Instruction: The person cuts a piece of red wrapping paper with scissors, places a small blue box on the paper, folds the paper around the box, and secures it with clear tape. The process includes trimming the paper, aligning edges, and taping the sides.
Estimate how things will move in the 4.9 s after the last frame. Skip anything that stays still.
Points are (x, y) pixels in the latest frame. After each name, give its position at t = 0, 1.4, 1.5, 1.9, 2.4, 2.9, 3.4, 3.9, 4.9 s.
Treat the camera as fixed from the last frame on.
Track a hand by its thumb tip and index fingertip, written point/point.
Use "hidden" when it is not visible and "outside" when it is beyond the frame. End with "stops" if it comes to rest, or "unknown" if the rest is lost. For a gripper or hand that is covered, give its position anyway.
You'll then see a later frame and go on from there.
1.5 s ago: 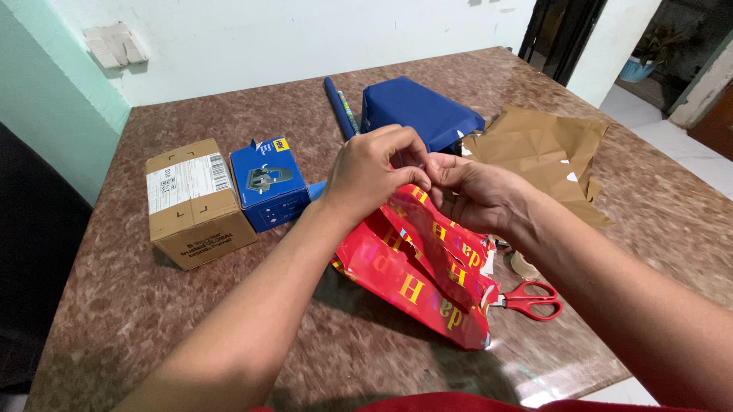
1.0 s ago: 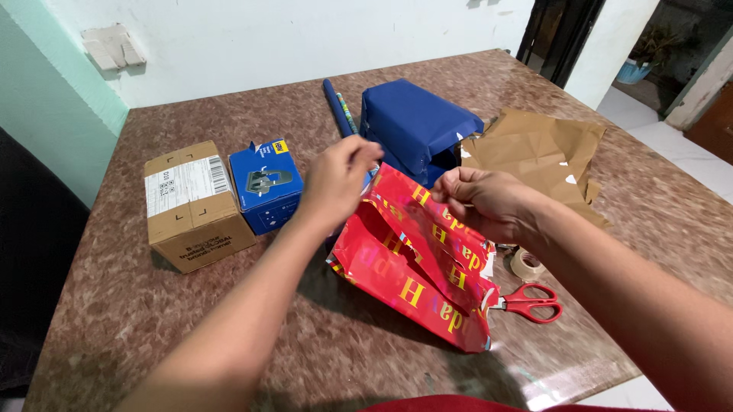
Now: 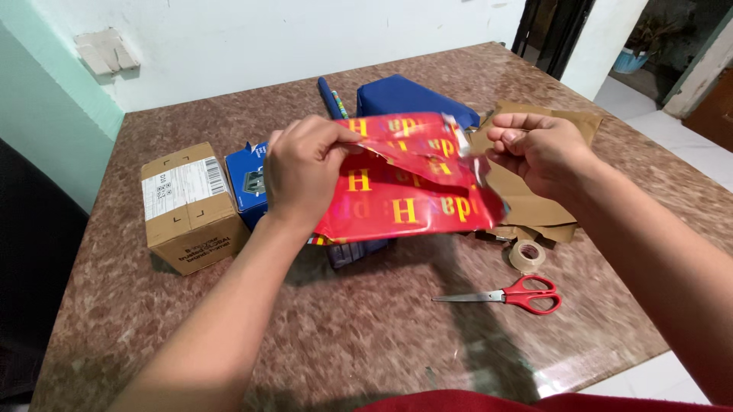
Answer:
red birthday wrapping paper: (403, 179) (390, 201) (393, 198) (412, 181) (416, 180) (401, 195) (390, 198) (396, 205) (395, 209)
left hand: (351, 141)/(351, 144) (349, 176)/(342, 174) (349, 169)/(344, 167) (361, 149)/(357, 147) (375, 161)/(381, 152) (421, 146)/(433, 139) (399, 132)/(397, 125) (388, 134)/(415, 132) (394, 150)/(390, 156)
right hand: (508, 129)/(498, 127) (502, 160)/(495, 177) (504, 153)/(501, 178) (485, 165)/(482, 159) (470, 168)/(467, 163) (457, 162)/(447, 141) (503, 124)/(497, 154) (444, 171)/(439, 147) (448, 186)/(435, 171)

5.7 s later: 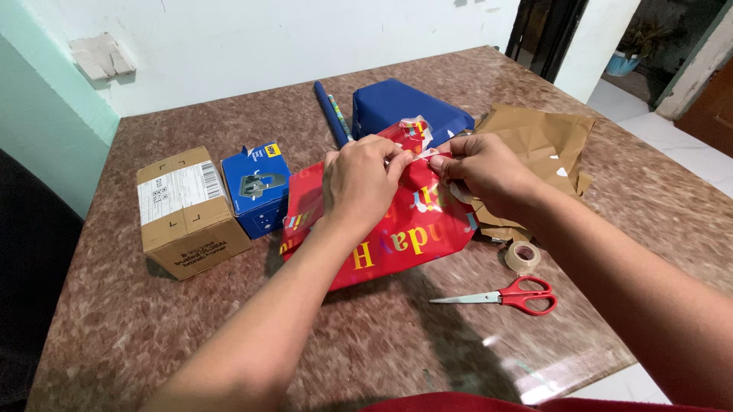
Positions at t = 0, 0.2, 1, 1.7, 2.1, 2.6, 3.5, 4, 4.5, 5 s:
red birthday wrapping paper: (392, 217) (396, 216) (395, 220) (391, 219) (388, 214) (396, 222) (396, 228) (360, 217) (346, 214) (345, 192)
red-handled scissors: (505, 296) (505, 296) (505, 296) (505, 296) (505, 296) (505, 296) (485, 258) (466, 180) (403, 135) (427, 144)
left hand: (409, 155)/(397, 164) (409, 155)/(398, 161) (422, 157)/(414, 156) (408, 153)/(405, 146) (405, 139)/(403, 130) (410, 167)/(437, 158) (415, 172)/(444, 153) (355, 170)/(386, 157) (347, 181)/(361, 169) (342, 195)/(242, 135)
right hand: (432, 160)/(431, 168) (433, 159)/(433, 169) (435, 157)/(429, 169) (435, 154)/(429, 171) (415, 164)/(432, 155) (495, 204)/(499, 223) (494, 291)/(496, 278) (455, 197)/(459, 132) (376, 157)/(382, 170) (393, 143)/(398, 164)

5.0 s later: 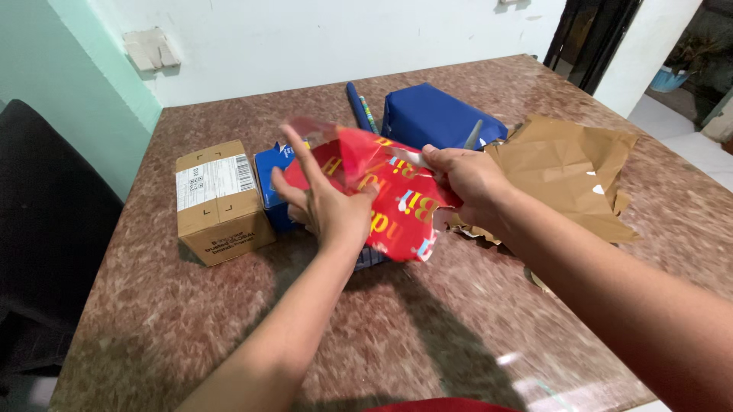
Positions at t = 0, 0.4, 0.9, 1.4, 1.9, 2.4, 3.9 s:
red birthday wrapping paper: (376, 189) (364, 183) (338, 134) (327, 107) (326, 94) (333, 90) (352, 113)
red-handled scissors: (467, 147) (450, 165) (473, 154) (464, 163) (448, 183) (448, 178) (451, 176)
left hand: (373, 192)/(283, 126) (360, 190)/(348, 179) (328, 146)/(316, 129) (322, 120)/(302, 106) (321, 108)/(297, 89) (333, 101)/(306, 86) (349, 121)/(338, 103)
right hand: (428, 144)/(431, 165) (423, 150)/(422, 145) (460, 173)/(446, 159) (462, 178)/(443, 177) (449, 214)/(442, 211) (457, 193)/(444, 205) (456, 194)/(440, 203)

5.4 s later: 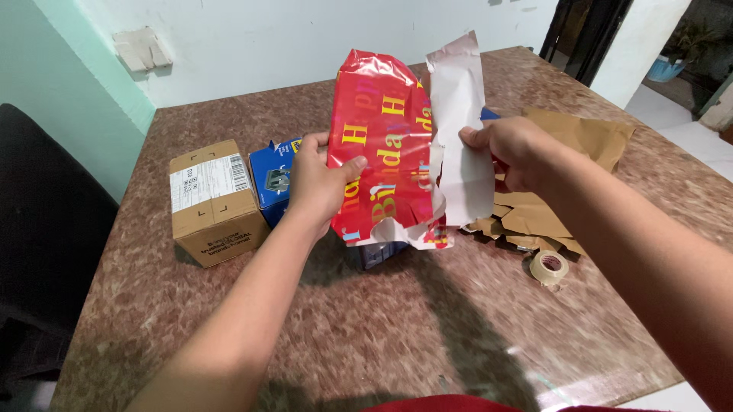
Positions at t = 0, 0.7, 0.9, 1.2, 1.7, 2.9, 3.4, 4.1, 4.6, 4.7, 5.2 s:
red birthday wrapping paper: (399, 149) (407, 212) (420, 217) (439, 209) (433, 208) (429, 197) (409, 188) (398, 191) stops
left hand: (363, 161)/(339, 140) (429, 189)/(412, 145) (421, 216)/(411, 168) (436, 221)/(443, 176) (439, 172)/(389, 100) (397, 150)/(384, 138) (377, 143)/(364, 150) (367, 157)/(370, 158) (381, 164)/(375, 157) (380, 159)/(373, 159) (376, 158)/(364, 153)
right hand: (461, 133)/(464, 143) (438, 148)/(425, 157) (445, 150)/(435, 160) (459, 150)/(449, 160) (469, 143)/(452, 157) (456, 152)/(453, 130) (467, 184)/(447, 183) (470, 175)/(472, 200) (451, 168)/(450, 191) (450, 163)/(455, 189) (456, 159)/(458, 176)

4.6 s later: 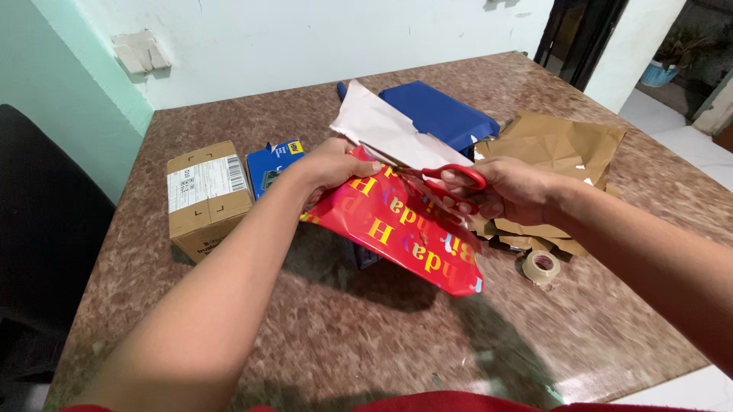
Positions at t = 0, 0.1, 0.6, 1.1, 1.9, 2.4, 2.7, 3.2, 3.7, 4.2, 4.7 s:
red birthday wrapping paper: (399, 197) (399, 197) (398, 198) (398, 200) (395, 203) (387, 196) (383, 194) (377, 192) (374, 190) (367, 189) (353, 183)
red-handled scissors: (426, 175) (424, 171) (423, 169) (426, 169) (425, 175) (429, 165) (448, 179) (444, 179) (430, 172) (414, 175) (417, 171)
left hand: (379, 166)/(374, 159) (378, 161)/(372, 161) (375, 160)/(363, 154) (373, 156)/(361, 153) (364, 157)/(345, 152) (354, 152)/(355, 151) (339, 153)/(340, 154) (345, 158)/(346, 162) (334, 192)/(253, 179) (340, 204)/(327, 206) (301, 174)/(298, 179)
right hand: (449, 171)/(448, 194) (448, 167)/(452, 192) (454, 162)/(456, 179) (456, 165)/(441, 177) (456, 179)/(446, 183) (459, 168)/(445, 178) (477, 175)/(473, 189) (482, 181)/(473, 190) (459, 169)/(454, 185) (441, 169)/(440, 183) (444, 168)/(444, 182)

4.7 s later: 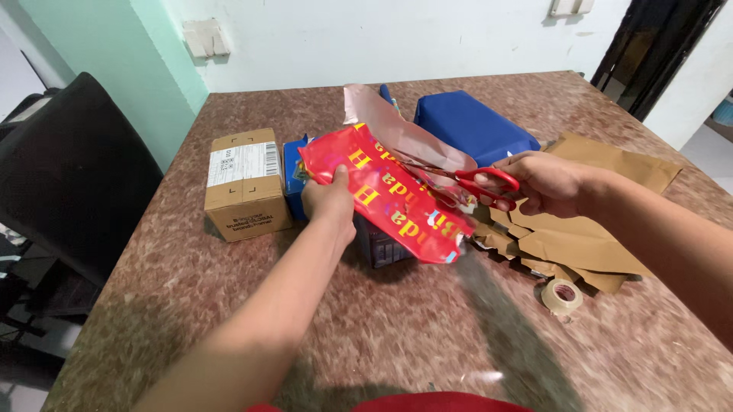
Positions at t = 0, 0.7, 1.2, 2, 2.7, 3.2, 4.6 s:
red birthday wrapping paper: (389, 181) (383, 166) (380, 164) (390, 157) (386, 157) (389, 154) (393, 168)
red-handled scissors: (456, 176) (458, 172) (463, 174) (457, 174) (456, 183) (458, 183) (454, 98)
left hand: (341, 166)/(337, 171) (346, 146)/(332, 149) (334, 152)/(325, 157) (347, 145)/(341, 149) (341, 153)/(337, 156) (344, 153)/(341, 151) (334, 147)/(331, 144)
right hand: (484, 176)/(482, 190) (472, 160)/(495, 187) (476, 164)/(497, 192) (477, 164)/(483, 193) (479, 185)/(476, 200) (476, 193)/(481, 196) (493, 123)/(463, 105)

